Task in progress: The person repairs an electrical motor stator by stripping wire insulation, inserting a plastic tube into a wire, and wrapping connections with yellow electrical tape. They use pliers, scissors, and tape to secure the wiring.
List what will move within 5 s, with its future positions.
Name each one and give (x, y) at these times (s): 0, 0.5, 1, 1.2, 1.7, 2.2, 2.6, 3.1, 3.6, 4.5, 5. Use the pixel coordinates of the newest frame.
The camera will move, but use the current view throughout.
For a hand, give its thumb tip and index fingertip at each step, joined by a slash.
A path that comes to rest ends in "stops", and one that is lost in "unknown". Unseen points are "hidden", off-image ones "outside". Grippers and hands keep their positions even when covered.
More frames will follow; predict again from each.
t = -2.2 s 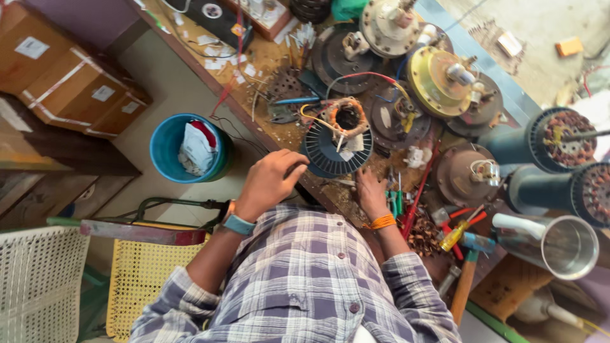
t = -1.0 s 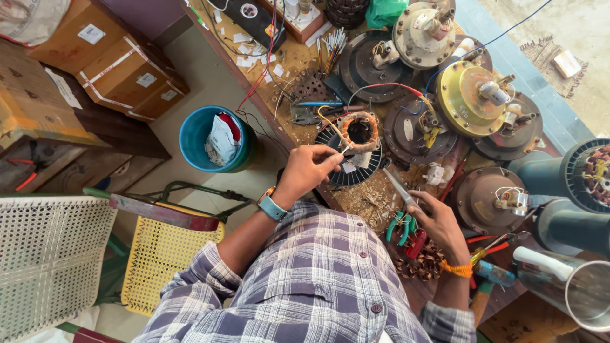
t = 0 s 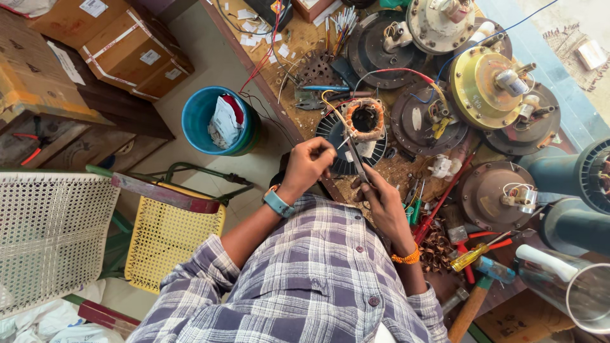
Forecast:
copper-wound motor stator with lead wires: (364, 119) (361, 119) (359, 119) (358, 120) (358, 121) (364, 120) (370, 118) (342, 105) (343, 99) (347, 107) (350, 112)
metal scissors: (360, 169) (359, 171) (357, 174) (357, 173) (359, 173) (421, 189) (418, 202) (369, 192) (345, 179) (333, 156) (333, 157)
left hand: (333, 150)/(335, 154) (339, 145)/(340, 149) (339, 146)/(337, 148) (338, 146)/(336, 149) (337, 149)/(336, 152) (349, 132)/(340, 123) (337, 128)/(335, 119) (326, 142)/(335, 111) (330, 126)/(338, 96) (324, 127)/(318, 83) (326, 131)/(320, 86)
right hand: (363, 186)/(361, 162) (362, 188)/(360, 163) (360, 190)/(356, 164) (362, 189)/(358, 163) (365, 188)/(362, 166) (416, 200)/(423, 189) (408, 212)/(411, 204) (361, 199)/(368, 182) (343, 199)/(347, 178) (328, 168)/(334, 146) (331, 170)/(337, 146)

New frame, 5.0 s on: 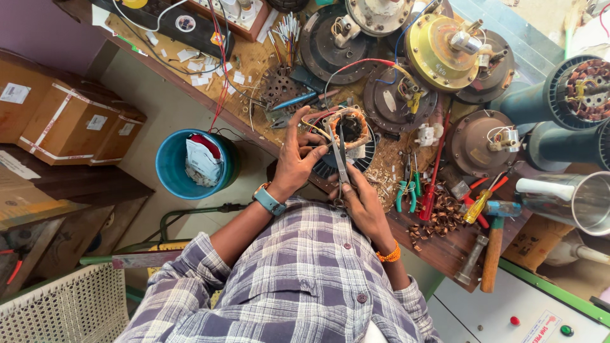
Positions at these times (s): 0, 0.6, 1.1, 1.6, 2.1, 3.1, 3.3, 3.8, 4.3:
copper-wound motor stator with lead wires: (349, 129) (350, 127) (347, 123) (353, 122) (361, 135) (354, 144) stops
metal scissors: (342, 171) (344, 171) (403, 164) (399, 157) stops
left hand: (325, 149)/(305, 108) (317, 143)/(304, 118) (316, 146)/(328, 135) (332, 127)/(339, 128) (346, 148)/(349, 140) (320, 140)/(338, 137) (319, 135)/(319, 119) (315, 149)/(316, 141) (304, 147)/(305, 145)
right hand: (344, 185)/(341, 159) (347, 184)/(342, 160) (408, 169)/(419, 159) (327, 158)/(378, 111) (372, 161)/(365, 111) (368, 169)/(371, 154) (375, 170)/(377, 161) (383, 174)/(381, 169) (378, 175)/(377, 170)

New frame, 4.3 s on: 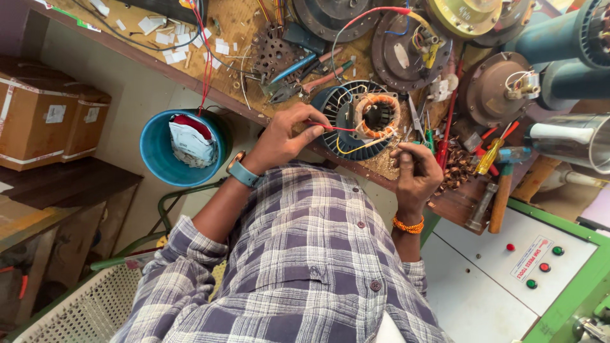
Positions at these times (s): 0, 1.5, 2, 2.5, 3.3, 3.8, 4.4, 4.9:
copper-wound motor stator with lead wires: (377, 115) (380, 114) (383, 115) (384, 117) (383, 120) (391, 102) stops
left hand: (322, 130)/(323, 126) (326, 145)/(323, 145) (320, 134)/(320, 128) (329, 142)/(327, 139) (273, 115)/(272, 121) (230, 94)/(230, 98) (210, 80)/(210, 90) (252, 156)/(240, 154)
right hand: (404, 151)/(402, 145) (379, 144)/(388, 126) (381, 142)/(392, 128) (381, 143)/(391, 130) (384, 137)/(396, 129) (444, 130)/(435, 127) (420, 153)/(414, 150) (405, 176)/(399, 173)

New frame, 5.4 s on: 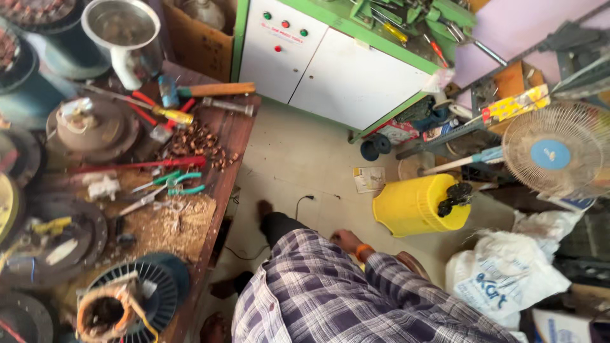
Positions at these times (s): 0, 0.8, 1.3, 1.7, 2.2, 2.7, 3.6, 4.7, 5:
clear plastic packet of white ties: (439, 81) (439, 81) (439, 81) hidden hidden hidden (357, 153) outside outside
left hand: (229, 289)/(228, 282) (258, 335)/(255, 331) outside (235, 258)/(233, 255) (220, 276)/(219, 273) (226, 275)/(219, 272) (277, 225)/(280, 224) (123, 185)/(131, 183) (128, 191)/(132, 189)
right hand: (325, 238)/(323, 236) (361, 227)/(358, 231) (393, 176)/(389, 176) (380, 188)/(376, 190) (365, 160)/(362, 162) (396, 165)/(392, 168) (404, 159)/(401, 148) (159, 151)/(166, 147) (142, 114)/(134, 100)

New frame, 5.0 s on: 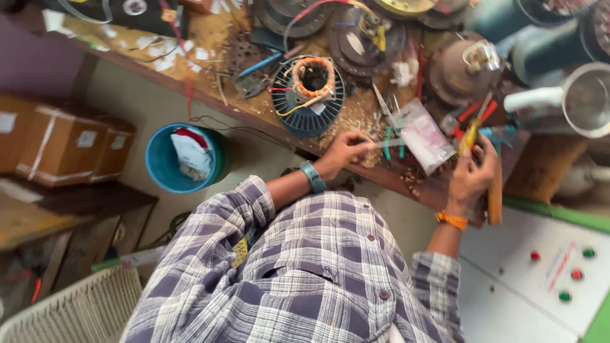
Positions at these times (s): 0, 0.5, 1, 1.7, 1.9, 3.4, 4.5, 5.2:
copper-wound motor stator with lead wires: (313, 78) (313, 78) (353, 113) (376, 125) (380, 127) (377, 121) (351, 116) (362, 123)
thin white plastic tie: (386, 144) (359, 152) (370, 185) (347, 163) (337, 151) (341, 141) (348, 142) (357, 159)
left hand: (374, 146)/(374, 146) (358, 160)/(359, 150) (342, 146)/(350, 122) (340, 132)/(348, 124) (340, 130)/(348, 123) (340, 128)/(348, 120) (339, 127)/(345, 119) (339, 128)/(341, 121)
right hand: (463, 145)/(475, 134) (363, 160)/(361, 152) (397, 185)/(393, 178) (335, 190)/(341, 187) (330, 174)/(333, 169) (336, 158)/(338, 154) (354, 148)/(354, 141) (335, 143)/(331, 135)

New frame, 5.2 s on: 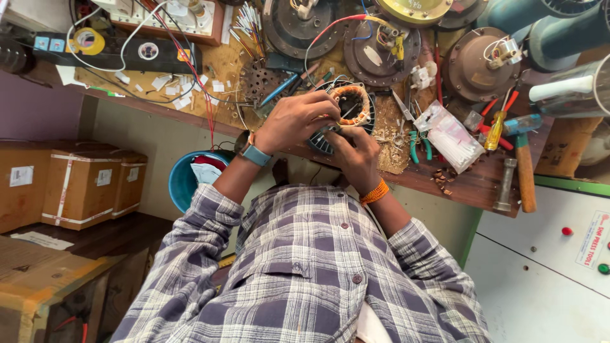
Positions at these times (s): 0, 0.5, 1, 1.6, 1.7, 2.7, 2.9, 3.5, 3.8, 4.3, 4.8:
copper-wound motor stator with lead wires: (350, 106) (361, 106) (364, 105) (361, 106) (361, 106) (361, 107) (359, 108) (363, 111) stops
thin white plastic tie: (353, 154) (360, 166) (359, 153) (356, 148) (356, 150) (353, 149) (353, 148) (366, 151) (366, 153) stops
left hand: (333, 123)/(334, 116) (343, 123)/(344, 117) (346, 124)/(345, 116) (343, 124)/(349, 116) (342, 124)/(349, 117) (343, 125)/(351, 119) (342, 127)/(349, 120) (344, 131)/(354, 127) (344, 134)/(357, 126) (341, 129)/(343, 119) (339, 135)/(342, 125)
right hand: (331, 139)/(327, 131) (354, 175)/(357, 180) (361, 159)/(361, 162) (363, 162)/(363, 163) (364, 163)/(364, 164) (362, 162)/(362, 161) (356, 164)/(359, 161) (375, 161)/(378, 159) (370, 165)/(373, 159) (366, 160)/(369, 155) (364, 162)/(364, 163)

